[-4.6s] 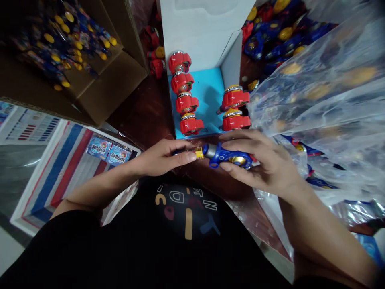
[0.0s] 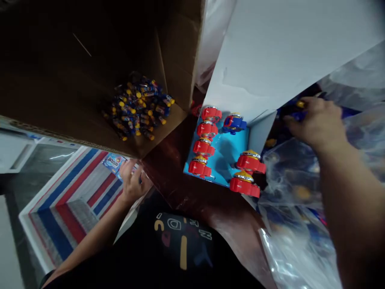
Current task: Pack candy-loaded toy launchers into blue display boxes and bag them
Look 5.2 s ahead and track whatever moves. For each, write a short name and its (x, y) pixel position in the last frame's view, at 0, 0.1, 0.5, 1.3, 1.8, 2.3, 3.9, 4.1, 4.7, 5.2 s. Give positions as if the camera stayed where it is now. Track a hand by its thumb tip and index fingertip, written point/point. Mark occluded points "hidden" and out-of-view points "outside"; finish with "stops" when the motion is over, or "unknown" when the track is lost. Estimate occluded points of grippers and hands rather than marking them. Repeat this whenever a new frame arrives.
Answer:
blue toy launcher: hidden hidden hidden (257, 177) (287, 156) (238, 134) (229, 134) stops
blue toy launcher: hidden hidden hidden hidden hidden hidden hidden hidden (250, 184) (254, 159)
yellow-capped candy tube: hidden hidden (158, 131) (205, 164) (222, 148) hidden hidden hidden hidden hidden
yellow-capped candy tube: hidden hidden hidden hidden hidden hidden hidden (160, 123) (215, 176) (207, 157)
left hand: (147, 167)/(140, 155) (150, 158)/(155, 147) (156, 135)/(163, 128) (212, 173)/(217, 167) (225, 152)/(235, 125) (234, 115)/(239, 117) (157, 124)/(157, 121) (163, 126)/(161, 118) (217, 182)/(222, 170) (214, 158)/(208, 166)
right hand: (286, 107)/(301, 88) (270, 112)/(282, 95) (272, 115)/(279, 103) (234, 181)/(248, 153) (251, 166)/(273, 129) (229, 142)/(234, 125) (272, 112)/(283, 99) unknown

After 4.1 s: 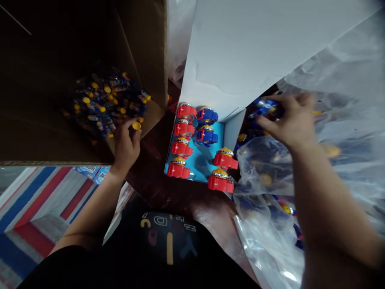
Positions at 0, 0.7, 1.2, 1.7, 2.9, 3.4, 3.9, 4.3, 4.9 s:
blue toy launcher: hidden (226, 192) (229, 167) (226, 157) (205, 155) stops
blue toy launcher: hidden hidden hidden hidden hidden (246, 159) (179, 196) (183, 200) (191, 223)
yellow-capped candy tube: (135, 128) (193, 189) (184, 169) (201, 159) hidden hidden hidden hidden hidden
yellow-capped candy tube: hidden hidden hidden hidden hidden (146, 145) (160, 181) (174, 196) (170, 212)
left hand: (139, 131)/(136, 122) (196, 196)/(200, 182) (191, 172)/(187, 177) (185, 164)/(197, 155) (140, 131)/(137, 126) (150, 151)/(152, 139) (159, 186)/(160, 175) (175, 203)/(178, 193) (175, 221)/(175, 214)

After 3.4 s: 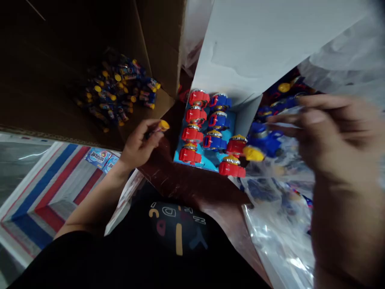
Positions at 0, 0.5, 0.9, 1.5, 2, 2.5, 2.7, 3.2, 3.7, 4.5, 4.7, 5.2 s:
blue toy launcher: (262, 142) (189, 182) (192, 186) (202, 206) (215, 207) (233, 209) (249, 195) (209, 173) (209, 160) (214, 162) stops
yellow-capped candy tube: (159, 128) (170, 167) (183, 182) (180, 195) (183, 192) (199, 199) (211, 177) hidden hidden hidden hidden hidden
yellow-capped candy tube: hidden hidden hidden hidden hidden hidden hidden hidden hidden hidden (161, 110) (215, 134)
left hand: (163, 134)/(164, 122) (169, 171)/(169, 162) (184, 188)/(187, 179) (185, 203)/(185, 198) (187, 200)/(187, 193) (197, 201)/(208, 188) (197, 175)/(203, 158) (191, 161)/(197, 156) (189, 158)/(198, 156) (152, 109)/(151, 105) (161, 114)/(162, 108) (214, 141)/(220, 132)
right hand: (294, 111)/(291, 96) (198, 209)/(192, 197) (184, 196)/(192, 171) (191, 208)/(200, 198) unknown

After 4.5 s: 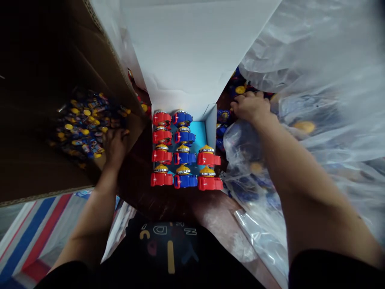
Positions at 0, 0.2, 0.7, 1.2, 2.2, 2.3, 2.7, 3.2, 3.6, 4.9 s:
blue toy launcher: hidden hidden (212, 162) (223, 164) (203, 120) (202, 123) (205, 118) stops
yellow-capped candy tube: hidden (136, 134) (169, 159) (192, 167) hidden hidden hidden hidden hidden hidden
yellow-capped candy tube: hidden hidden hidden hidden hidden hidden hidden hidden (133, 127) (193, 168)
left hand: (126, 135)/(126, 131) (136, 138)/(137, 132) (168, 166)/(174, 155) (186, 171)/(202, 162) (185, 121)/(191, 115) (185, 121)/(191, 115) (187, 121)/(192, 115) (126, 121)/(119, 113) (137, 133)/(130, 120) (202, 176)/(206, 164)
right hand: (223, 101)/(238, 102) (209, 111)/(226, 111) (207, 173)/(206, 148) (204, 176)/(205, 157) (195, 127)/(202, 118) (192, 129)/(201, 121) (199, 126)/(200, 112) unknown

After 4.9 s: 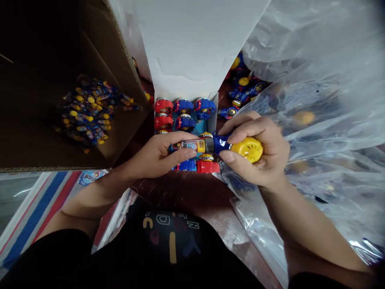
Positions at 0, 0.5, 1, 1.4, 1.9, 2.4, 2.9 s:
blue display box: (186, 132) (186, 132) (186, 132) (186, 132) (186, 132) (193, 141) (191, 139)
blue toy launcher: (236, 148) (228, 131) (238, 112) (213, 125) (203, 123) hidden hidden
yellow-capped candy tube: (190, 146) (184, 135) (210, 117) hidden hidden hidden hidden
left hand: (198, 152)/(203, 143) (186, 142)/(194, 125) (188, 131)/(196, 116) (183, 128)/(194, 123) (162, 87)/(169, 68) (146, 104)/(155, 116) (162, 139)/(147, 134)
right hand: (215, 154)/(228, 143) (224, 150)/(234, 104) (236, 129)/(236, 102) (231, 130)/(209, 123) (210, 131)/(209, 113) unknown

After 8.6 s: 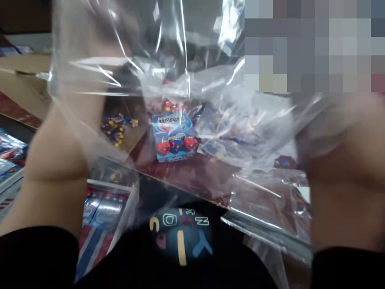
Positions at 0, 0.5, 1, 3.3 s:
blue display box: (174, 138) (176, 136) (183, 157) hidden
clear plastic packaging bag: hidden (183, 220) (174, 259) hidden
blue toy launcher: (177, 144) (180, 145) (177, 187) hidden

